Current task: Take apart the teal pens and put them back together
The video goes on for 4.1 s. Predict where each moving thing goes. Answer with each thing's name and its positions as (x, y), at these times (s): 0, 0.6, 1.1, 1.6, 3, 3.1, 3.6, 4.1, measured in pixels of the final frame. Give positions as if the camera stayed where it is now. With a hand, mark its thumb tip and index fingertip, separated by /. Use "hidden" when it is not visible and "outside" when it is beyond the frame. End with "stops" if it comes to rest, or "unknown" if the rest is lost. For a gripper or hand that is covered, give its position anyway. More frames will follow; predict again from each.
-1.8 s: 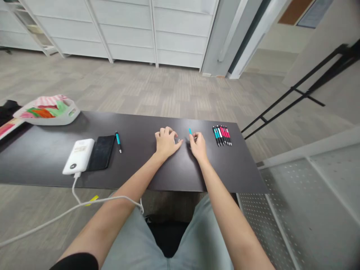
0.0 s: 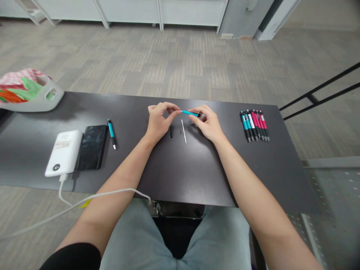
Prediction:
teal pen (barrel): (191, 113) (188, 113) (170, 104) (171, 108) (180, 114) (179, 112) (181, 116) (181, 116)
white ink refill: (184, 131) (184, 131) (184, 131) (188, 132) (197, 116) (198, 113) (191, 111) (189, 113)
left hand: (180, 110)/(178, 111) (190, 113)/(184, 111) (165, 91)/(162, 95) (172, 93)/(166, 97) (184, 115)/(185, 112) (184, 114)/(184, 111) (187, 117)/(187, 115) (187, 116)/(188, 115)
right hand: (186, 116)/(187, 114) (183, 118)/(182, 110) (178, 131)/(181, 123) (183, 128)/(189, 123) (197, 118)/(199, 118) (198, 117)/(201, 116) (187, 115)/(192, 109) (188, 110)/(193, 114)

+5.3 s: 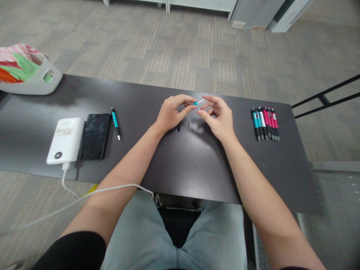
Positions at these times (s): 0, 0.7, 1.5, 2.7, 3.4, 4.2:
teal pen (barrel): (190, 104) (186, 105) (188, 108) (186, 97) (185, 96) (187, 107)
white ink refill: (201, 101) (197, 101) (200, 105) (193, 90) (191, 90) (199, 104)
small pen spring: (188, 124) (206, 103) (210, 102) (194, 88) (193, 89) (201, 103)
black pen grip: (179, 127) (179, 127) (179, 127) (179, 127) (187, 120) (210, 100)
left hand: (195, 107)/(195, 104) (193, 106)/(192, 104) (194, 110)/(194, 108) (189, 100)/(187, 94) (186, 98)/(185, 97) (193, 110)/(193, 107)
right hand: (192, 111)/(198, 100) (202, 103)/(209, 105) (207, 100)/(215, 103) (185, 122)/(189, 110) (183, 121)/(190, 113) (208, 98)/(215, 97)

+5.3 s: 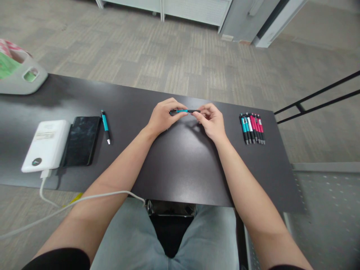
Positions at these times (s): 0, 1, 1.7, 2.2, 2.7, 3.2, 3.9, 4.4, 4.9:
teal pen (barrel): (180, 111) (181, 111) (182, 110) (187, 110) (186, 111) (186, 110) (187, 110) (167, 95) (156, 89)
black pen grip: (193, 111) (194, 112) (193, 111) (195, 111) (195, 112) (196, 111) (194, 112) (179, 89) (163, 78)
left hand: (186, 113)/(187, 112) (186, 113)/(189, 111) (186, 112)/(187, 112) (185, 109)/(187, 111) (187, 111)/(188, 112) (187, 111)/(188, 111) (186, 109)/(187, 112) (171, 92)/(170, 94) (160, 81)/(159, 87)
right hand: (190, 111)/(199, 112) (192, 109)/(198, 115) (193, 106)/(197, 116) (194, 107)/(200, 119) (194, 107)/(201, 119) (200, 105)/(200, 119) (193, 110)/(202, 120) (169, 136)/(160, 132) (160, 141)/(148, 136)

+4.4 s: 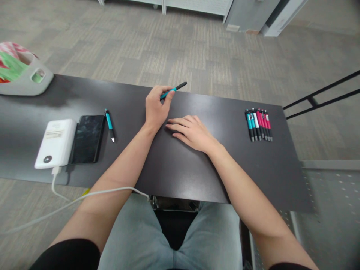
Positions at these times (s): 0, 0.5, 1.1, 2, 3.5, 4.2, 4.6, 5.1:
teal pen (barrel): (169, 92) (158, 86) (179, 103) (181, 105) (183, 108) (182, 109) (184, 109) (187, 107)
black pen grip: (181, 86) (165, 74) (192, 103) (193, 104) (193, 108) (195, 108) stops
silver pen tip: (171, 127) (171, 127) (203, 101) (200, 104) (200, 108) (201, 108) stops
left hand: (173, 89)/(172, 91) (161, 77)/(161, 84) (183, 104)/(184, 104) (184, 104)/(185, 107) (185, 106)/(187, 109) (186, 110)/(187, 110) stops
right hand: (172, 134)/(163, 130) (162, 138)/(151, 134) (202, 99)/(206, 102) (196, 105)/(202, 105) (198, 102)/(202, 114) (196, 100)/(203, 115) (198, 100)/(204, 114) (199, 98)/(204, 114)

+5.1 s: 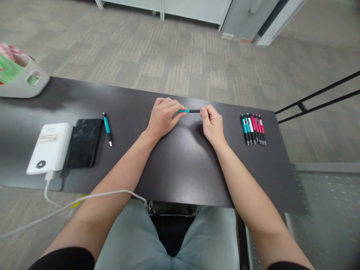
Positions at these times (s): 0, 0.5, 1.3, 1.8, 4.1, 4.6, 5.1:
teal pen (barrel): (184, 111) (187, 105) (205, 110) (251, 111) hidden hidden hidden
black pen grip: (195, 111) (180, 97) (195, 115) (248, 126) hidden hidden hidden
silver pen tip: (201, 111) (175, 90) hidden hidden hidden hidden hidden
teal pen: (107, 128) (107, 128) (107, 128) (107, 128) (129, 134) (132, 139) (153, 157)
left hand: (185, 113)/(186, 114) (193, 107)/(186, 104) (198, 121)/(192, 117) (192, 118)/(190, 114) (125, 139)/(128, 137) (125, 142)/(127, 143) (141, 149)/(141, 152)
right hand: (196, 104)/(202, 118) (188, 115)/(190, 115) (190, 109)/(193, 111) (243, 117)/(250, 116) unknown

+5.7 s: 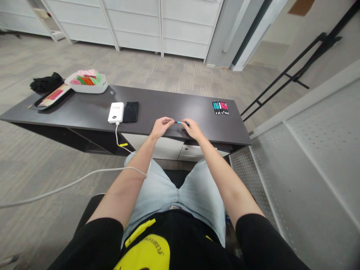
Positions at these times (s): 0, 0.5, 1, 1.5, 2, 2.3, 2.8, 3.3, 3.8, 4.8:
teal pen: (179, 123) (180, 121) (181, 122) (182, 123) (181, 123) (182, 122) (184, 120) (183, 120) (185, 117) (187, 120)
left hand: (178, 119)/(173, 122) (172, 119)/(172, 122) (171, 120)/(172, 125) (170, 118)/(170, 125) (171, 118)/(170, 125) (171, 117)/(170, 125) (167, 120)/(170, 119) (169, 121)/(173, 120) (167, 116)/(166, 111) (182, 110)/(183, 113)
right hand: (181, 123)/(178, 124) (181, 122)/(181, 127) (181, 123)/(181, 126) (181, 124)/(181, 124) (181, 124)/(181, 123) (181, 124)/(182, 123) (183, 121)/(184, 123) (183, 122)/(184, 123) (185, 117)/(186, 123) (184, 119)/(185, 123)

